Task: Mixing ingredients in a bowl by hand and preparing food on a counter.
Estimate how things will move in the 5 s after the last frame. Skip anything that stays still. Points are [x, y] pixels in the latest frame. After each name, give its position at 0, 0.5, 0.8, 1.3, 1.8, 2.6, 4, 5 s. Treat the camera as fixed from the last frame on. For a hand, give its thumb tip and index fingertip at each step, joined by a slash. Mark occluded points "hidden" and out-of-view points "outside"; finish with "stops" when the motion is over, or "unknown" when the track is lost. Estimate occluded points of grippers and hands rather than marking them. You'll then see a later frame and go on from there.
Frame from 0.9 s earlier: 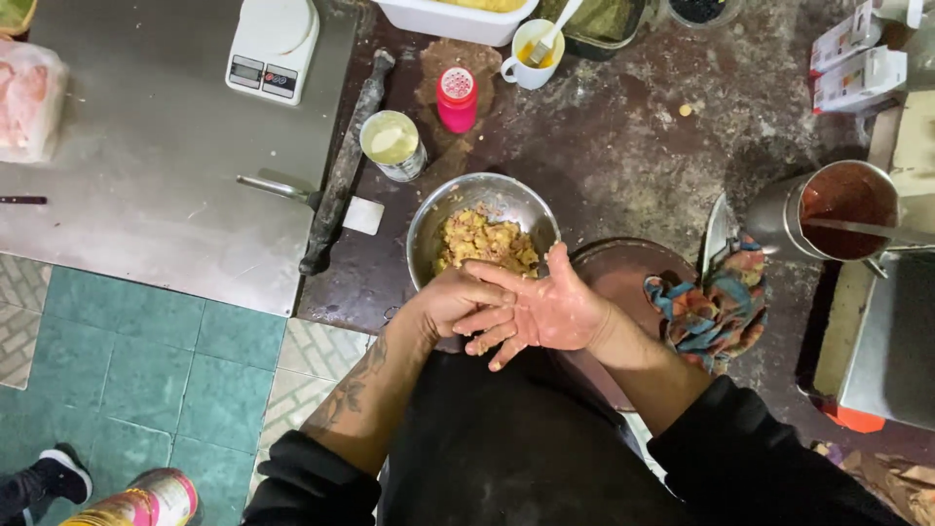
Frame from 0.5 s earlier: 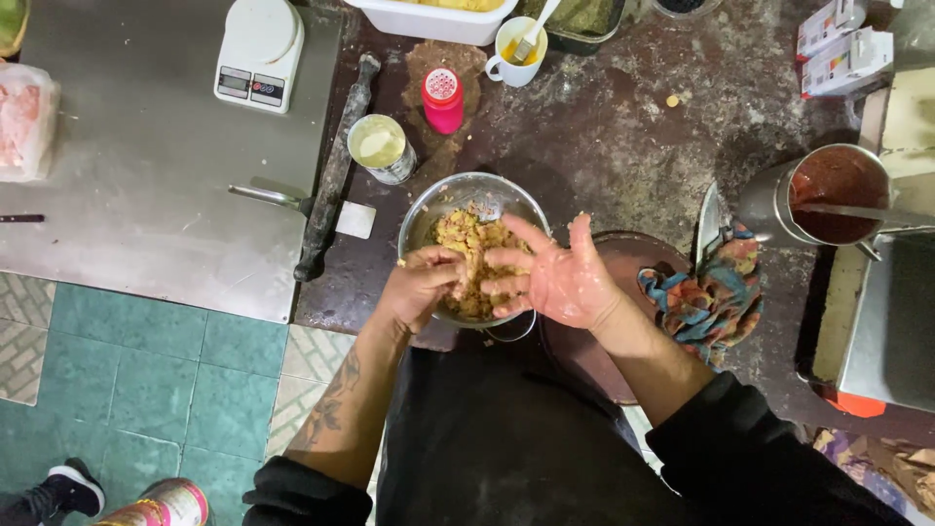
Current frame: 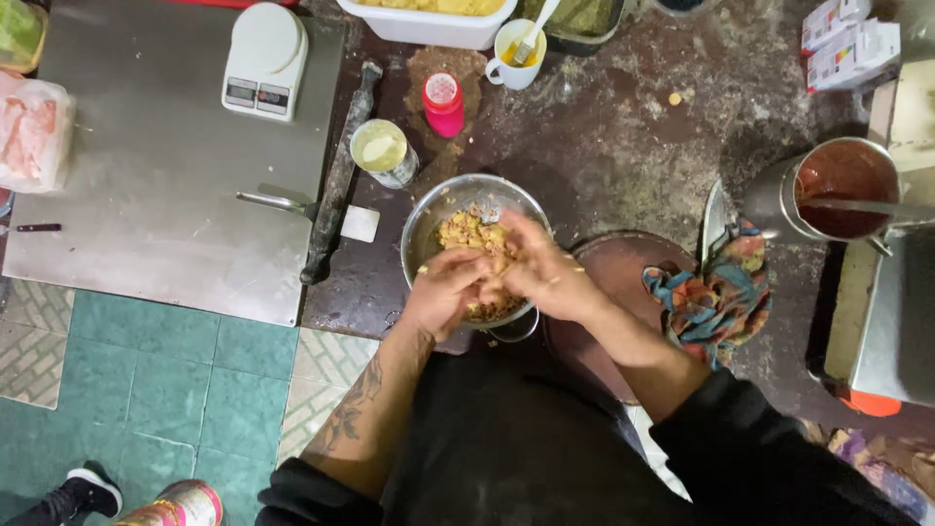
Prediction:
multicolored blue and orange cloth: [711, 297] [711, 297] [711, 297] [720, 281] [619, 263] [196, 440] hidden hidden
left hand: [486, 262]/[485, 266] [463, 249]/[463, 250] [475, 298]/[480, 271] [481, 318]/[482, 279] [427, 328]/[419, 287] [191, 459]/[208, 417] outside [358, 484]/[365, 492]
right hand: [519, 260]/[505, 209] [521, 234]/[535, 183] [586, 256]/[594, 217] [701, 314]/[726, 287] [558, 317]/[560, 291] [271, 406]/[244, 377] [274, 523]/[266, 503] [257, 266]/[257, 262]

